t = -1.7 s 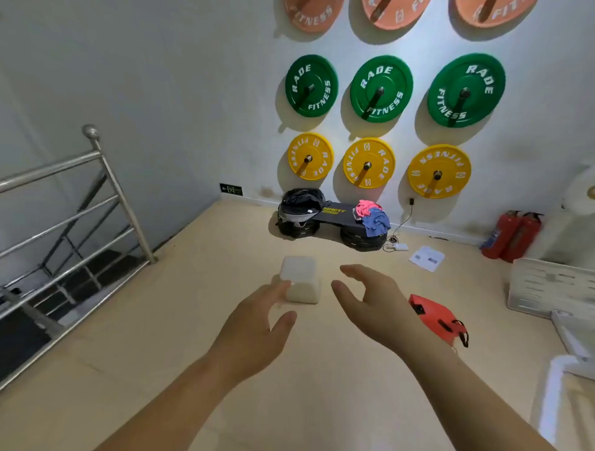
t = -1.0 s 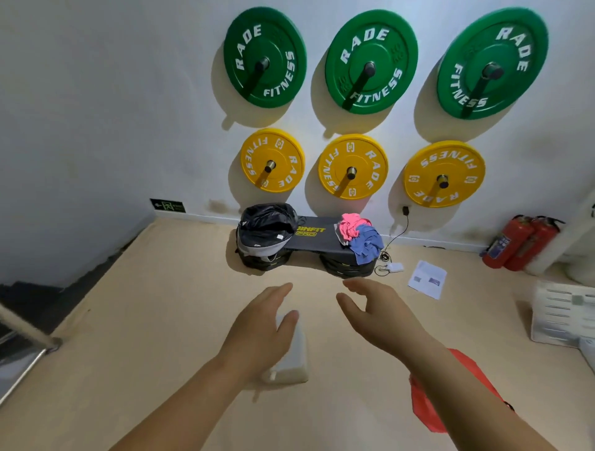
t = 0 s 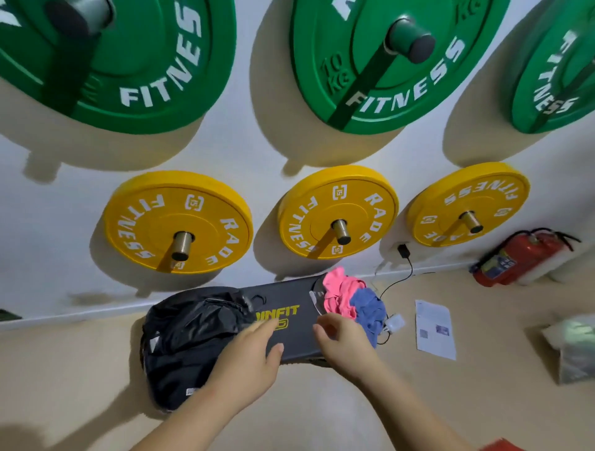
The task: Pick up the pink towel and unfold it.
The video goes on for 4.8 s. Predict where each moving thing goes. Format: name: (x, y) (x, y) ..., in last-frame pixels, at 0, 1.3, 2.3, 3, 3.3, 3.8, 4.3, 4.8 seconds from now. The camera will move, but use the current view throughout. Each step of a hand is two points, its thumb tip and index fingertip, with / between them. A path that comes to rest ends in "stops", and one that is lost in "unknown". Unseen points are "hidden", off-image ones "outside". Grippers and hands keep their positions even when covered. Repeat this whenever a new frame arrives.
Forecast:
pink towel: (351, 288) (343, 302) (301, 367) (289, 370) (287, 358) (292, 353) (295, 357) (296, 360)
left hand: (280, 340)/(279, 317) (309, 322)/(310, 307) (293, 346)/(296, 335) (286, 354)/(283, 343) (285, 347)/(283, 341) (272, 342)/(260, 345) (283, 338)/(281, 339) (295, 339)/(301, 337)
right hand: (316, 326)/(313, 323) (346, 302)/(346, 306) (303, 343)/(297, 333) (304, 339)/(306, 340) (311, 333)/(313, 335) (336, 318)/(342, 330) (311, 329)/(314, 334) (297, 336)/(297, 340)

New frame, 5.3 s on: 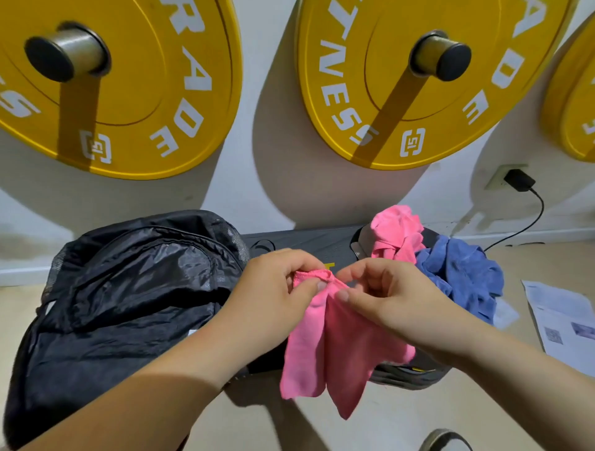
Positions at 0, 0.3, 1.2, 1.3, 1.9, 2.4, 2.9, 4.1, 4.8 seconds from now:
pink towel: (335, 339) (315, 318) (319, 347) (323, 349) (320, 349) (320, 347) (311, 348) (301, 346) (326, 288)
left hand: (318, 282)/(329, 277) (273, 261)/(275, 254) (322, 279)/(334, 277) (322, 281)/(338, 277) (317, 278)/(338, 272) (316, 280)/(330, 277) (321, 280)/(340, 280) (259, 239)/(272, 242) (247, 228)/(259, 229)
right hand: (339, 291)/(335, 291) (362, 272)/(370, 286) (332, 277)/(331, 284) (332, 280)/(325, 285) (337, 299)/(306, 286) (344, 285)/(320, 279) (328, 305)/(319, 272) (351, 340)/(355, 342) (421, 233)/(417, 226)

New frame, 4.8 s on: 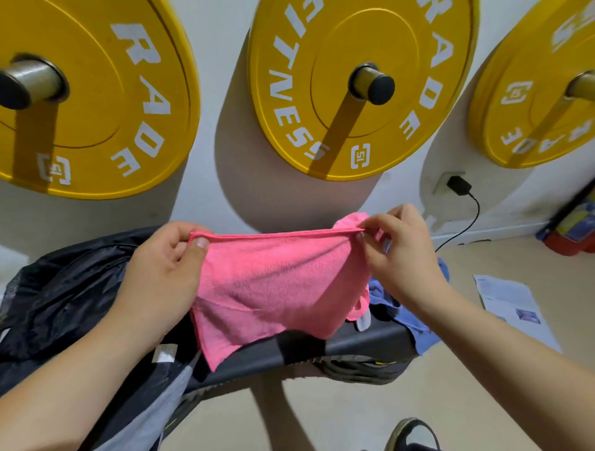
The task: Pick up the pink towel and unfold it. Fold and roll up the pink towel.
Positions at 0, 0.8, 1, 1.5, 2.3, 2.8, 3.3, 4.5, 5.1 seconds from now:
pink towel: (279, 288) (283, 297) (284, 275) (281, 311) (279, 351) (270, 351) (282, 308) (278, 228) (273, 300)
left hand: (203, 238)/(214, 239) (195, 246)/(207, 243) (200, 246)/(213, 244) (205, 259)/(214, 256) (274, 292)/(287, 288) (280, 296)/(280, 289) (255, 259)/(259, 267) (250, 243)/(253, 241) (249, 346)/(241, 354)
right hand: (361, 235)/(358, 229) (374, 253)/(380, 238) (381, 240)/(382, 222) (363, 257)/(364, 248) (282, 293)/(279, 284) (297, 289)/(284, 275) (301, 289)/(285, 273) (315, 250)/(313, 246) (304, 344)/(310, 353)

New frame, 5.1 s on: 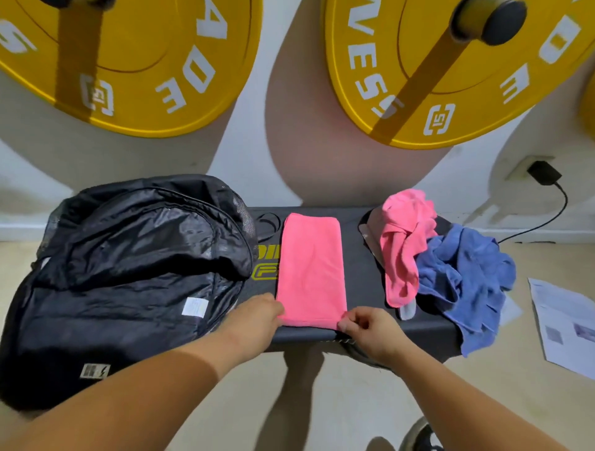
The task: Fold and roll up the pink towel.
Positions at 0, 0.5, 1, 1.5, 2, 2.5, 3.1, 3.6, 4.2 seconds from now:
left hand: (281, 315)/(271, 322) (274, 314)/(285, 310) (289, 326)/(285, 324) (282, 315)/(284, 317) (269, 324)/(279, 325) (280, 311)/(292, 303) (273, 311)/(284, 307) (283, 316)/(294, 301) (271, 317)/(279, 315)
right hand: (340, 324)/(346, 335) (337, 307)/(342, 302) (334, 335)/(334, 329) (334, 311)/(337, 312) (334, 298)/(342, 306) (341, 329)/(339, 316) (331, 295)/(343, 306) (334, 315)/(337, 308) (330, 294)/(335, 299)

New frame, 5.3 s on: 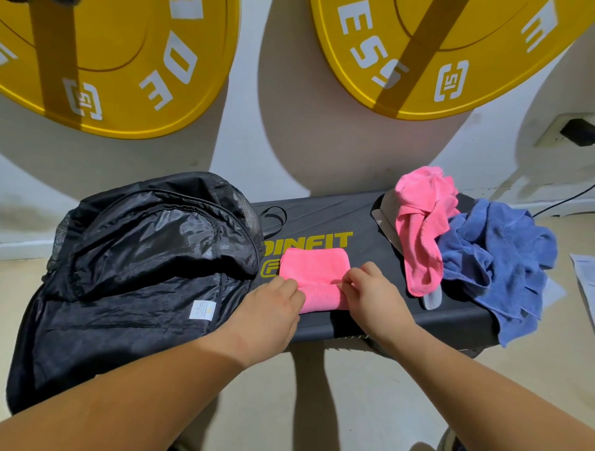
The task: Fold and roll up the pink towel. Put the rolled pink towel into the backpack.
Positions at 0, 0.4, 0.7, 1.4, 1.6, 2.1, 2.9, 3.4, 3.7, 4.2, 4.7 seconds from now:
pink towel: (314, 281) (317, 287) (316, 292) (320, 295) (317, 293) (310, 301) (176, 316) (211, 273) (219, 278) (215, 276) (215, 276)
left hand: (290, 320)/(295, 312) (286, 300)/(295, 282) (284, 298)/(295, 287) (296, 296)/(307, 279) (294, 290)/(304, 276) (290, 319)/(294, 304) (173, 315)/(161, 314) (213, 270)/(213, 266) (223, 290)/(226, 275) (315, 262)/(320, 263) (384, 257)/(388, 263)
right hand: (341, 281)/(347, 288) (342, 300)/(340, 286) (344, 285)/(343, 282) (333, 281)/(346, 284) (330, 272)/(344, 281) (311, 280)/(323, 266) (218, 265)/(218, 249) (197, 227)/(206, 222) (209, 242)/(216, 237) (311, 263)/(325, 266) (442, 238)/(458, 249)

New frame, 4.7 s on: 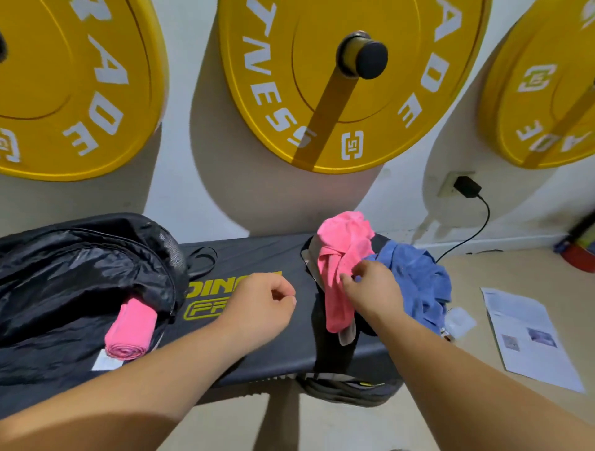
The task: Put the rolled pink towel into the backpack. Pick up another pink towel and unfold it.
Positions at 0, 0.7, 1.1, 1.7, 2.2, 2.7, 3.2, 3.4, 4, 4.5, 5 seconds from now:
pink towel: (343, 260) (325, 237) (287, 291) (270, 355) (245, 353) (268, 343) (206, 394) (244, 376) (257, 358) (220, 380) (212, 377)
left hand: (290, 297)/(293, 302) (268, 283)/(275, 276) (258, 280)/(249, 281) (202, 315)/(189, 314) (237, 316)/(237, 283) (216, 313)/(209, 321) (236, 305)/(235, 302) (230, 345)/(222, 340) (217, 314)/(208, 329) (225, 294)/(222, 297) (223, 298)/(235, 293)
right hand: (349, 277)/(360, 287) (325, 195)/(329, 204) (238, 247)/(251, 230) (309, 290)/(329, 296) (225, 295)/(248, 314) (378, 237)/(381, 258) (246, 294)/(263, 295) (293, 260)/(304, 270) (311, 253)/(319, 273) (236, 292)/(244, 297) (225, 296)/(229, 305)

